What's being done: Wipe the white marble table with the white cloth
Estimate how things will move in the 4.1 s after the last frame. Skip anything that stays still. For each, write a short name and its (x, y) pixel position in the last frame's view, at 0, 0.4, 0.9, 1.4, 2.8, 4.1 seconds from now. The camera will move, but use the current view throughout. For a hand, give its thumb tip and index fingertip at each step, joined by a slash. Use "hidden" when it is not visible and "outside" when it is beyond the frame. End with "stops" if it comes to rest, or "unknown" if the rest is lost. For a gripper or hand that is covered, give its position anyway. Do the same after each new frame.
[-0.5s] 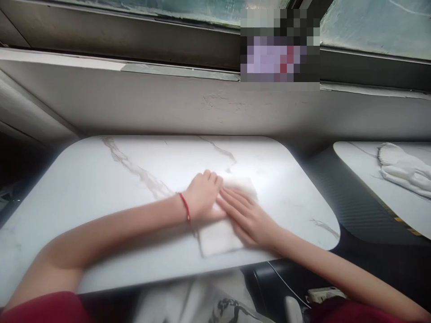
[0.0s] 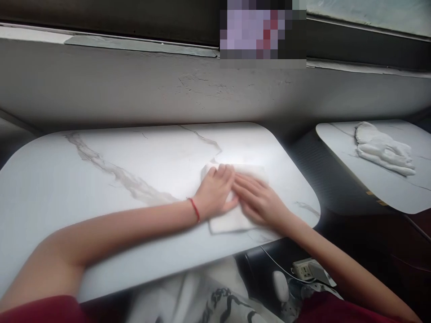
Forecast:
folded white cloth: (234, 197) (236, 148) (238, 138) (237, 137) (268, 169) (237, 135)
left hand: (237, 193)/(232, 168) (236, 145)/(234, 131) (236, 134)/(234, 124) (234, 134)/(233, 124) (267, 174)/(264, 155) (238, 139)/(233, 127)
right hand: (243, 199)/(229, 181) (238, 150)/(229, 140) (237, 139)/(229, 130) (237, 139)/(229, 130) (275, 171)/(263, 158) (241, 135)/(231, 129)

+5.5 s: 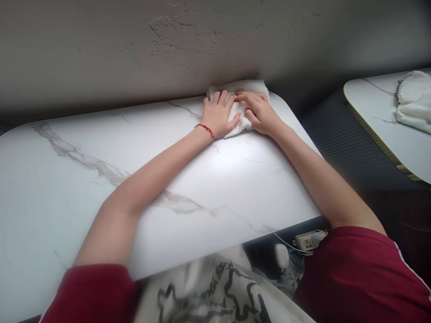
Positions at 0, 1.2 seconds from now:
folded white cloth: (238, 108) (237, 121)
left hand: (238, 114)/(237, 97) (237, 131)/(233, 112)
right hand: (241, 107)/(229, 98) (243, 128)/(229, 115)

